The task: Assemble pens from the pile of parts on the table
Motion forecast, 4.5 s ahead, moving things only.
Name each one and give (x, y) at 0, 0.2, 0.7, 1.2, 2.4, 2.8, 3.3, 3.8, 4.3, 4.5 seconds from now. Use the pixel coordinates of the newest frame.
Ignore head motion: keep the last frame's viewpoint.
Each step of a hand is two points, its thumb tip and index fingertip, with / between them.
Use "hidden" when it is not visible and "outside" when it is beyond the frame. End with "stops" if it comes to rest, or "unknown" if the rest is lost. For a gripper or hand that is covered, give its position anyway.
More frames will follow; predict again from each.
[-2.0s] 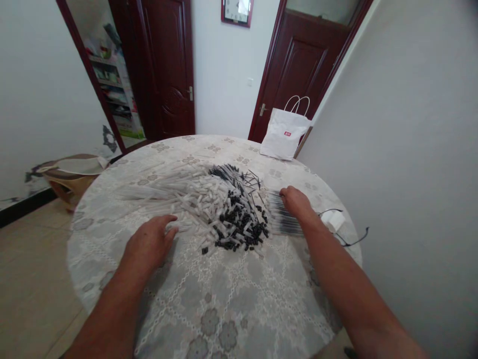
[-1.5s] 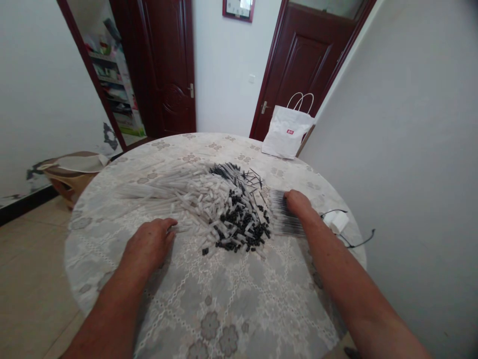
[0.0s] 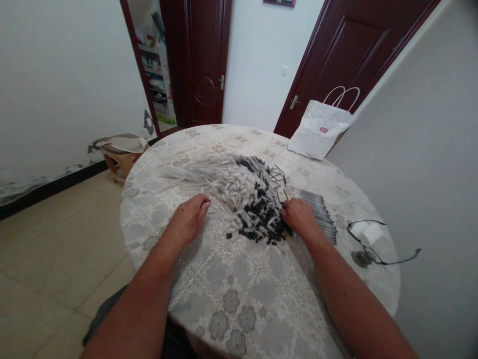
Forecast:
translucent pen barrel: hidden hidden hidden hidden hidden (220, 195) (220, 191) (210, 193) stops
thin pen ink refill: hidden hidden hidden (273, 197) (263, 207) (263, 203) (247, 218) (242, 226) stops
left hand: (208, 204)/(210, 206) (206, 212)/(207, 212) (216, 212)/(222, 208) (219, 215)/(230, 211) (221, 218)/(229, 217) (225, 212)/(232, 207) (221, 202)/(226, 193) (219, 197)/(213, 192) (219, 196)/(213, 197) (221, 198)/(216, 199)
right hand: (283, 209)/(286, 210) (282, 206)/(286, 208) (287, 204)/(289, 205) (280, 216)/(281, 220) (272, 222)/(274, 227) (278, 221)/(271, 215) (265, 236)/(260, 235) (258, 246)/(253, 245) stops

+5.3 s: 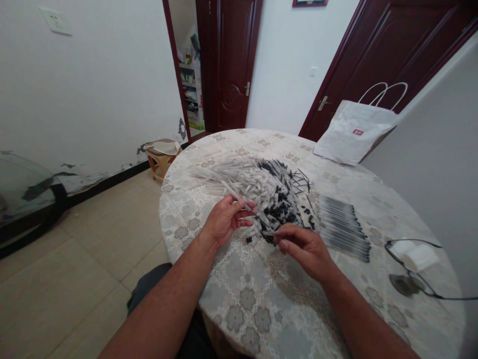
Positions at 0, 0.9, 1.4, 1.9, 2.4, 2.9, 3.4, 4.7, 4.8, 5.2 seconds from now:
translucent pen barrel: (240, 199) (240, 203) (237, 201) (241, 202) (252, 208) (254, 210) (255, 211) stops
small black pen plug: (249, 239) (249, 239) (256, 232) (263, 225) (271, 217) (272, 219) (274, 218) (272, 219) (272, 220) hidden
left hand: (248, 201)/(244, 202) (245, 198)/(243, 203) (242, 197)/(240, 202) (245, 199)/(242, 202) (258, 208)/(254, 207) (263, 212)/(259, 210) (262, 211)/(258, 211) (264, 214)/(260, 213) (264, 214)/(260, 212) (268, 219)/(264, 216)
right hand: (281, 243)/(275, 238) (272, 236)/(267, 232) (254, 245)/(253, 246) (256, 241)/(253, 244) (276, 223)/(276, 219) (274, 224)/(274, 221) (277, 224)/(276, 220) (274, 226)/(274, 221) (274, 226)/(274, 221) (280, 222)/(276, 234)

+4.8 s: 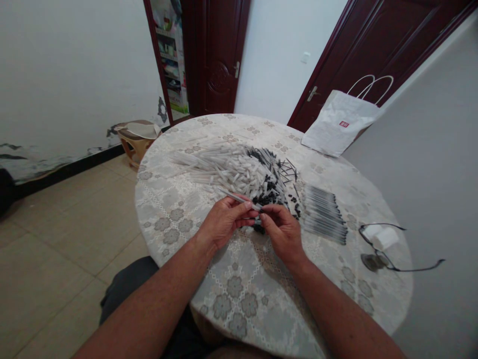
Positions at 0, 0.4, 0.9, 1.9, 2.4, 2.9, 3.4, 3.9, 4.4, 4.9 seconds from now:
translucent pen barrel: (243, 201) (245, 204) (243, 204) (245, 206) (245, 205) (261, 197) (259, 199) (258, 200) (251, 200) (248, 204)
translucent pen cap: hidden hidden hidden hidden hidden hidden hidden (217, 206) (223, 198) (222, 191)
left hand: (253, 205)/(249, 202) (258, 209)/(253, 206) (258, 211)/(255, 209) (258, 210)/(255, 209) (259, 210)/(255, 211) (214, 194)/(214, 195) (215, 206)/(222, 199) (215, 211)/(218, 208) (225, 197)/(225, 199) (228, 192)/(228, 191)
right hand: (263, 216)/(262, 211) (269, 212)/(264, 224) (269, 214)/(264, 227) (269, 216)/(264, 225) (266, 218)/(263, 227) (275, 213)/(274, 209) (276, 214)/(275, 209) (276, 214)/(275, 210) (274, 216)/(272, 211) (270, 219)/(267, 214)

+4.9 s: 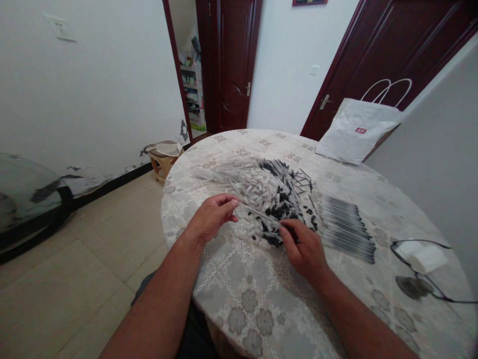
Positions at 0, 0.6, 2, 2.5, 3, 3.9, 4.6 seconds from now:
translucent pen barrel: (261, 214) (259, 214) (340, 198) hidden hidden hidden hidden
left hand: (241, 203)/(241, 203) (246, 202)/(244, 205) (249, 212)/(248, 210) (235, 208)/(234, 206) (229, 209)/(231, 206) (240, 206)/(245, 198) (237, 213)/(241, 210)
right hand: (283, 230)/(280, 225) (280, 234)/(275, 227) (333, 202)/(332, 201) (342, 205)/(337, 203) (329, 209)/(324, 207) (287, 226)/(286, 225) (287, 227)/(286, 226)

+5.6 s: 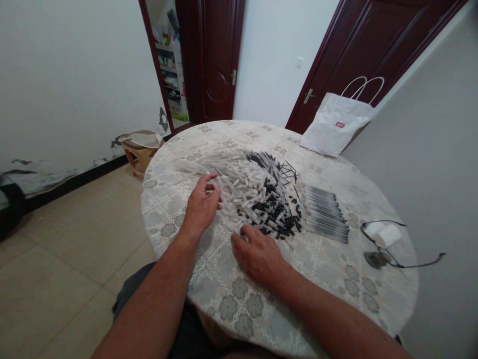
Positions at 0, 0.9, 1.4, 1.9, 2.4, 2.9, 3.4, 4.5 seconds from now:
translucent pen barrel: (214, 186) (221, 186) (223, 188) (223, 190) (224, 192) (229, 194) (225, 192) (243, 203)
thin pen ink refill: hidden hidden (283, 192) (296, 190) (285, 206) (268, 206) (264, 202) hidden
left hand: (221, 189)/(216, 175) (228, 188)/(226, 189) (229, 189)/(227, 190) (229, 191)/(227, 192) (227, 190)/(224, 192) (231, 190)/(227, 196) (226, 188)/(224, 194) (250, 205)/(248, 209)
right hand: (237, 247)/(236, 245) (292, 209)/(294, 212) (290, 206)/(292, 209) (307, 203)/(307, 207) (301, 209)/(299, 214) (292, 212)/(290, 215) (290, 213)/(288, 215) (260, 226)/(265, 228)

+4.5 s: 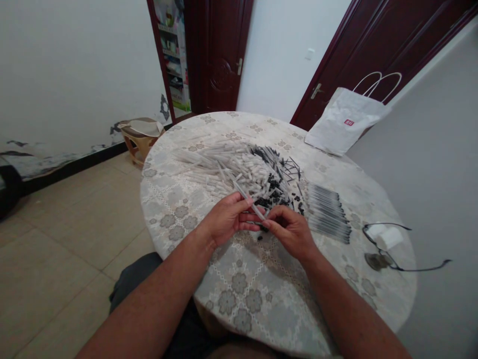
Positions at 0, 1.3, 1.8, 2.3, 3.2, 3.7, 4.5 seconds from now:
right hand: (264, 222)/(268, 224) (267, 217)/(266, 215) (273, 211)/(268, 207) (269, 210)/(268, 207) (271, 211)/(269, 209) (272, 215)/(266, 211) (276, 213)/(272, 220)

